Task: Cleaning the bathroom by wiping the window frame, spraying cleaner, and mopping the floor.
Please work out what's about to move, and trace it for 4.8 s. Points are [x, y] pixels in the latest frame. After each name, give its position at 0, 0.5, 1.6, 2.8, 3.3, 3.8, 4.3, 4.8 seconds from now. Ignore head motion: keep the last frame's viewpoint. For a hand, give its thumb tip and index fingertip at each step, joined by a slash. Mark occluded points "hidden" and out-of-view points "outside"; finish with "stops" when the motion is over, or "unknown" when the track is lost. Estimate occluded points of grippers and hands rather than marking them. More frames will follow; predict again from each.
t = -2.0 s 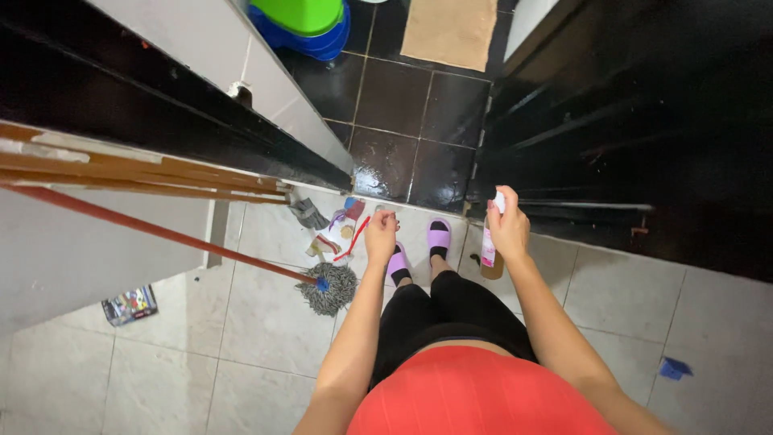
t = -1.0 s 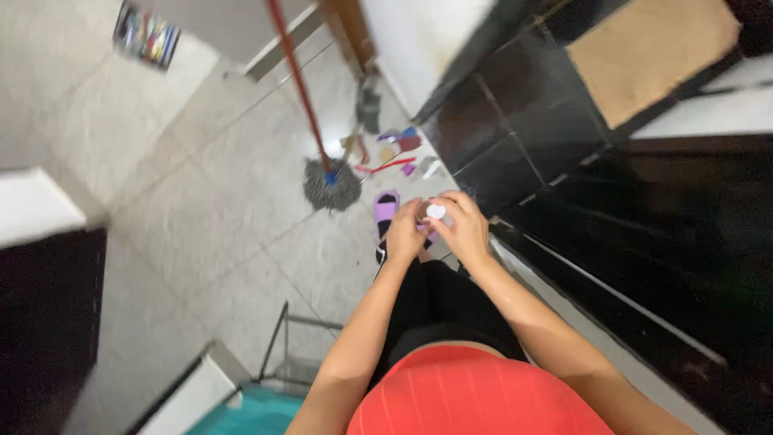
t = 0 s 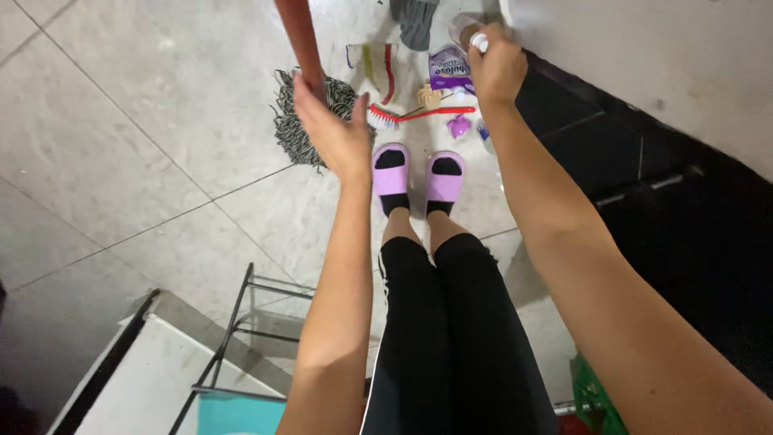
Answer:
small spray bottle with amber liquid: [470, 35] [724, 70] stops
string mop with red handle: [312, 73] [297, 93] [662, 255] [689, 265] outside [748, 271] outside outside
left hand: [368, 94]/[296, 73] [335, 104]/[326, 101] outside unknown
right hand: [477, 47]/[484, 36] [448, 107]/[463, 65] outside outside outside outside outside outside

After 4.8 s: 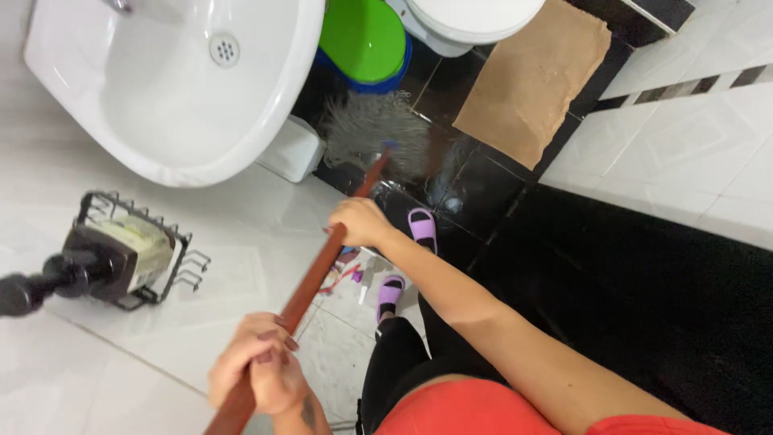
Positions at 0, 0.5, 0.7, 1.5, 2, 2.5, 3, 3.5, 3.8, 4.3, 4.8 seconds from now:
string mop with red handle: [329, 254] [375, 224] [372, 256] [393, 395] [423, 360] outside outside [127, 355] [182, 289] stops
left hand: [271, 349]/[273, 348] [357, 277]/[363, 282] [332, 317]/[336, 319] outside outside/[375, 416] [365, 406]/[368, 392] outside [144, 344]/[137, 335] [198, 281]/[184, 281] [190, 302]/[172, 307] [270, 304]/[262, 303]
right hand: [328, 232]/[343, 231] [374, 179]/[385, 180] [367, 220]/[379, 218] [398, 331]/[405, 332] [400, 369]/[413, 379] outside outside [295, 323]/[293, 315] [325, 300]/[327, 294] [296, 252]/[294, 239] [259, 244]/[261, 242]

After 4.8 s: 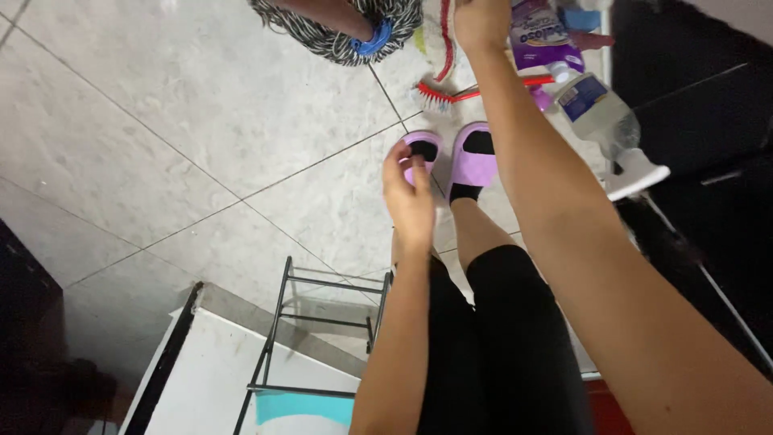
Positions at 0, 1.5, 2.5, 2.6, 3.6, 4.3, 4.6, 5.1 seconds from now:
left hand: [420, 160]/[406, 144] outside unknown

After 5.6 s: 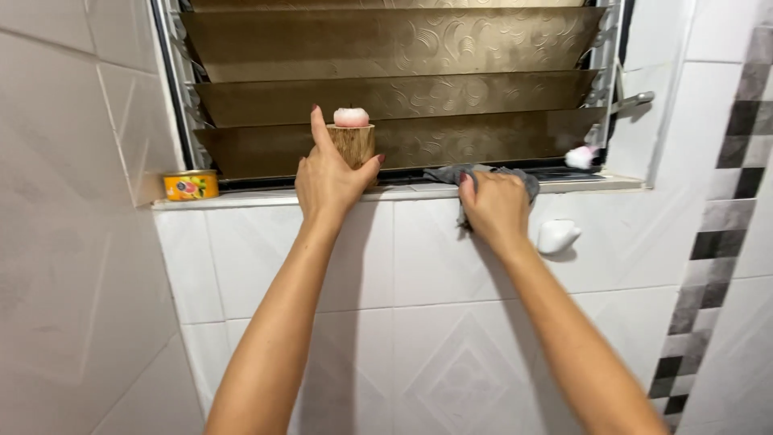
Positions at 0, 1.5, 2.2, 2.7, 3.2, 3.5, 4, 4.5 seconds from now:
grey cleaning cloth: [481, 180] [308, 179] [490, 190] [461, 376] outside outside outside outside
wooden holder with pink candle: [353, 143] [400, 113] [400, 113] hidden hidden hidden hidden hidden
small yellow tin can: [191, 185] [245, 112] [244, 147] hidden hidden hidden hidden hidden
left hand: [381, 162]/[315, 109] [255, 114]/[210, 93] [252, 150]/[220, 130] [351, 319]/[348, 299] outside outside outside outside
right hand: [462, 181]/[471, 193] [251, 193]/[272, 184] [458, 219]/[477, 185] [484, 361]/[468, 358] outside outside outside outside

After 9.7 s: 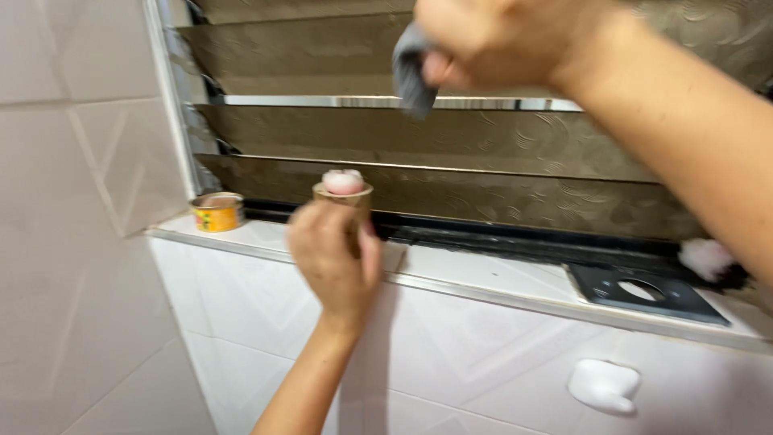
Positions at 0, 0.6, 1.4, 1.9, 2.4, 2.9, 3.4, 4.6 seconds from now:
grey cleaning cloth: [413, 70] [485, 246] [336, 125] [447, 163] [597, 171] [475, 167] [587, 182] [384, 161]
wooden holder with pink candle: [344, 205] [339, 204] [291, 221] [306, 195] [318, 196] [340, 192] [324, 209] [333, 197]
left hand: [365, 222]/[355, 204] [358, 222]/[284, 171] [309, 233]/[215, 188] [331, 211]/[245, 165] [344, 213]/[269, 168] [364, 209]/[300, 172] [350, 218]/[287, 190] [366, 218]/[291, 192]
right hand: [427, 33]/[447, 24] [470, 292]/[449, 244] [369, 153]/[346, 141] [483, 178]/[473, 175] [650, 178]/[629, 182] [447, 136]/[446, 161] [532, 147]/[566, 184] [348, 133]/[371, 153]

